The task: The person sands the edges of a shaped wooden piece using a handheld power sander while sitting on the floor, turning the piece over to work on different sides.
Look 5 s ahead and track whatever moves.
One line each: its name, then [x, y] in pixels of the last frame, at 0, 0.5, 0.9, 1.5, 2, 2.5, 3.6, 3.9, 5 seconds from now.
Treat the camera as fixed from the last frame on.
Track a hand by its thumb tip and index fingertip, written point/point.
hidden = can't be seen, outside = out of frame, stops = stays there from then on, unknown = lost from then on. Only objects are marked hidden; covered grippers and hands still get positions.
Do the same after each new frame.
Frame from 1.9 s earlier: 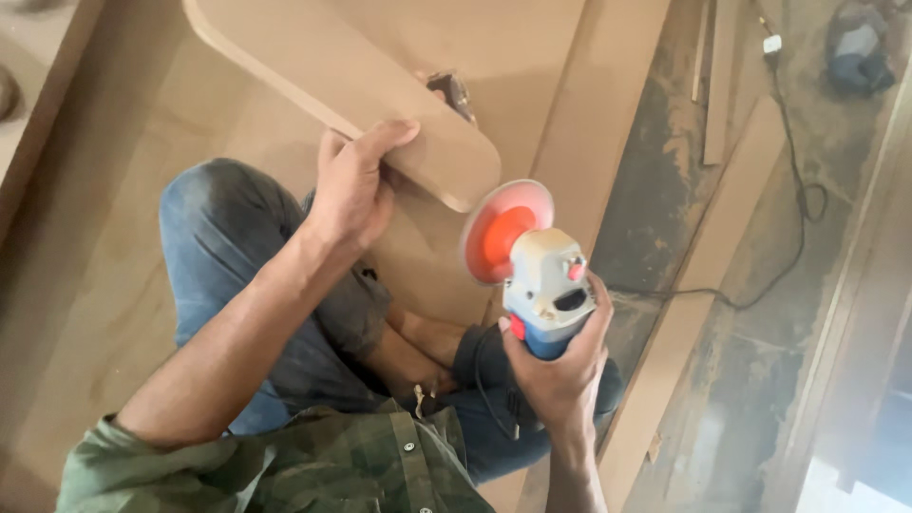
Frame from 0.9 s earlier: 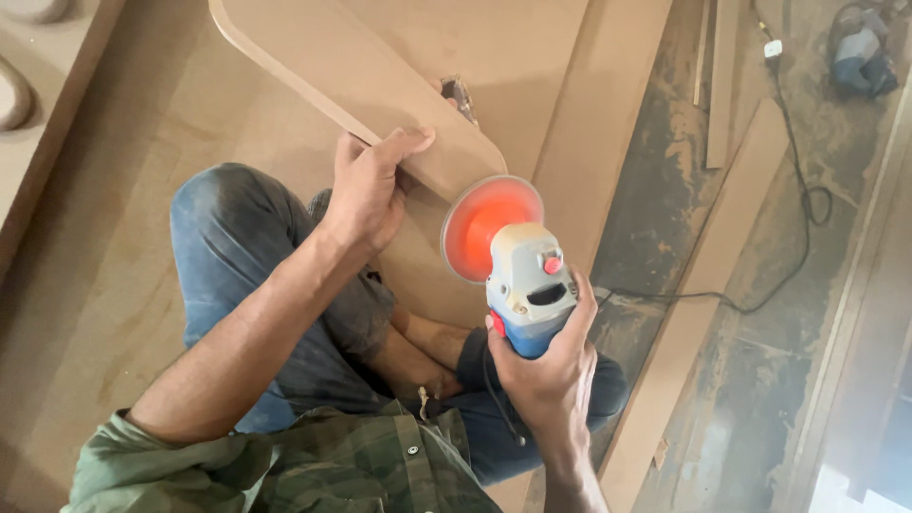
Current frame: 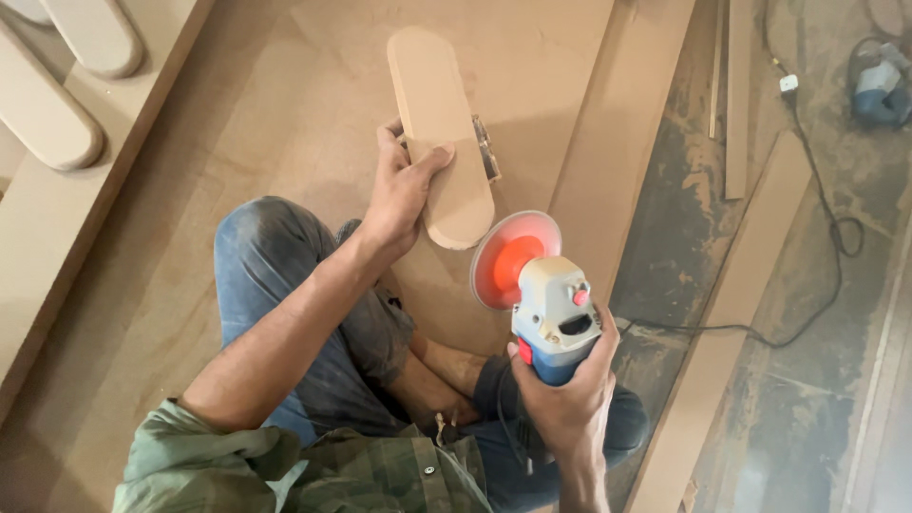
rounded oblong wooden piece: [440, 135] [436, 138] [439, 133] [437, 131] [443, 121] [460, 142] [462, 153] [446, 127] [441, 132]
power sander with orange disc: [553, 313] [552, 314] [538, 307] [554, 301] [526, 313] [564, 305] [551, 304] [559, 319] [543, 316]
left hand: [446, 148]/[420, 118] [445, 157]/[414, 112] [450, 154]/[417, 109] [450, 156]/[417, 105] [456, 154]/[422, 100] [464, 163]/[463, 113] [461, 176]/[462, 116] [456, 156]/[426, 126] [453, 160]/[422, 135]
right hand: [515, 347]/[596, 299] [517, 346]/[597, 293] [507, 344]/[587, 291] [520, 337]/[589, 285] [501, 351]/[572, 295] [530, 344]/[597, 291] [518, 345]/[580, 293] [522, 354]/[593, 304] [514, 357]/[581, 303]

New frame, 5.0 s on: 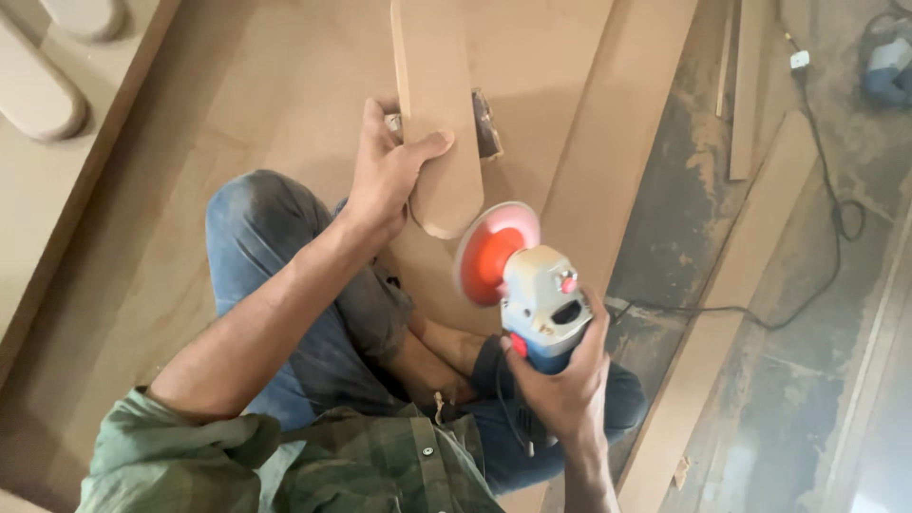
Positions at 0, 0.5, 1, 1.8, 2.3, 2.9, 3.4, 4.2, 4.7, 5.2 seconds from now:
rounded oblong wooden piece: [436, 103] [439, 107] [458, 136] [466, 155] [463, 154] [462, 164] [464, 154] [460, 156] [462, 162] [459, 155]
power sander with orange disc: [540, 301] [553, 297] [568, 281] [521, 266] [473, 238] [582, 187] [522, 232] [525, 199] [602, 206] [485, 240]
left hand: [448, 134]/[415, 105] [449, 139]/[414, 108] [458, 155]/[442, 116] [422, 160]/[425, 163] [417, 159]/[423, 164] stops
right hand: [509, 342]/[581, 287] [520, 334]/[588, 277] [534, 322]/[593, 267] [497, 305]/[556, 249] [461, 275]/[508, 209] [559, 215]/[614, 171] [501, 269]/[553, 215] [507, 236]/[558, 183] [572, 228]/[630, 191] [466, 277]/[513, 217]

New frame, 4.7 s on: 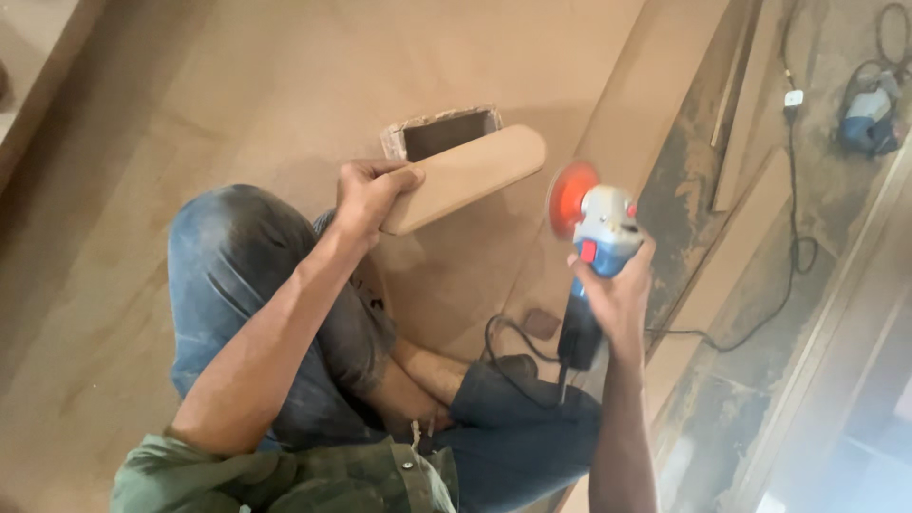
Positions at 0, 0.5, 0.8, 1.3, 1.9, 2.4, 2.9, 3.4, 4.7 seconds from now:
power sander with orange disc: [603, 235] [497, 276] [464, 275] [545, 233] [601, 246] [479, 275] [468, 270] [557, 226] [498, 288]
right hand: [572, 254]/[631, 222] [474, 313]/[528, 254] [452, 313]/[502, 250] [520, 267]/[578, 221] [569, 268]/[628, 233] [458, 313]/[512, 252] [455, 308]/[507, 246] [530, 260]/[587, 211] [476, 326]/[533, 267]

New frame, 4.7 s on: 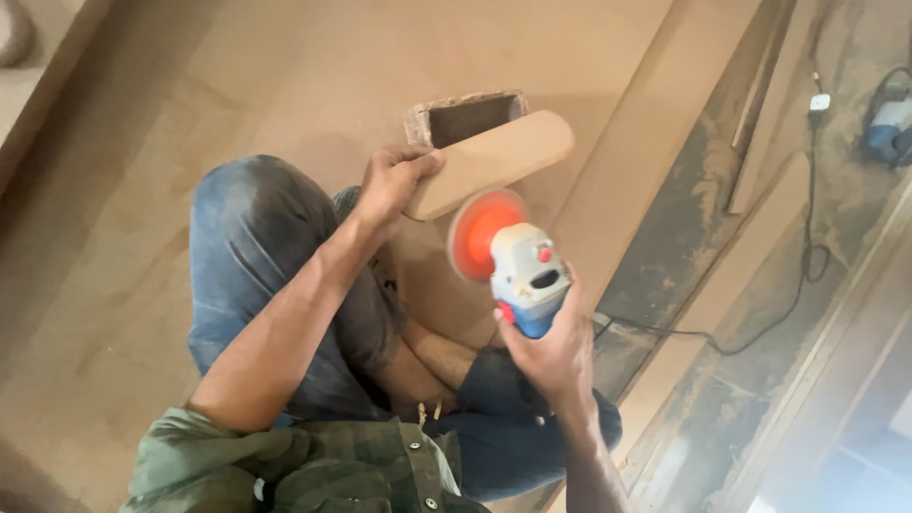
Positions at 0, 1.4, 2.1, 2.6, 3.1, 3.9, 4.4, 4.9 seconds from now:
rounded oblong wooden piece: [490, 162] [495, 159] [495, 161] [496, 161] [492, 165] [443, 149] [421, 114] [398, 131]
power sander with orange disc: [526, 274] [510, 282] [537, 270] [520, 279] [511, 275] [650, 272] [647, 292] [623, 270]
left hand: [438, 157]/[444, 158] [448, 165]/[464, 159] [447, 167]/[465, 161] [445, 167]/[462, 161] [441, 168]/[459, 166] [369, 128]/[335, 129] [378, 112]/[381, 109] [406, 133]/[379, 124]
right hand: [502, 309]/[562, 255] [486, 317]/[550, 269] [502, 303]/[566, 258] [493, 312]/[558, 266] [490, 309]/[547, 255] [615, 285]/[666, 262] [605, 308]/[663, 285] [581, 296]/[649, 261]

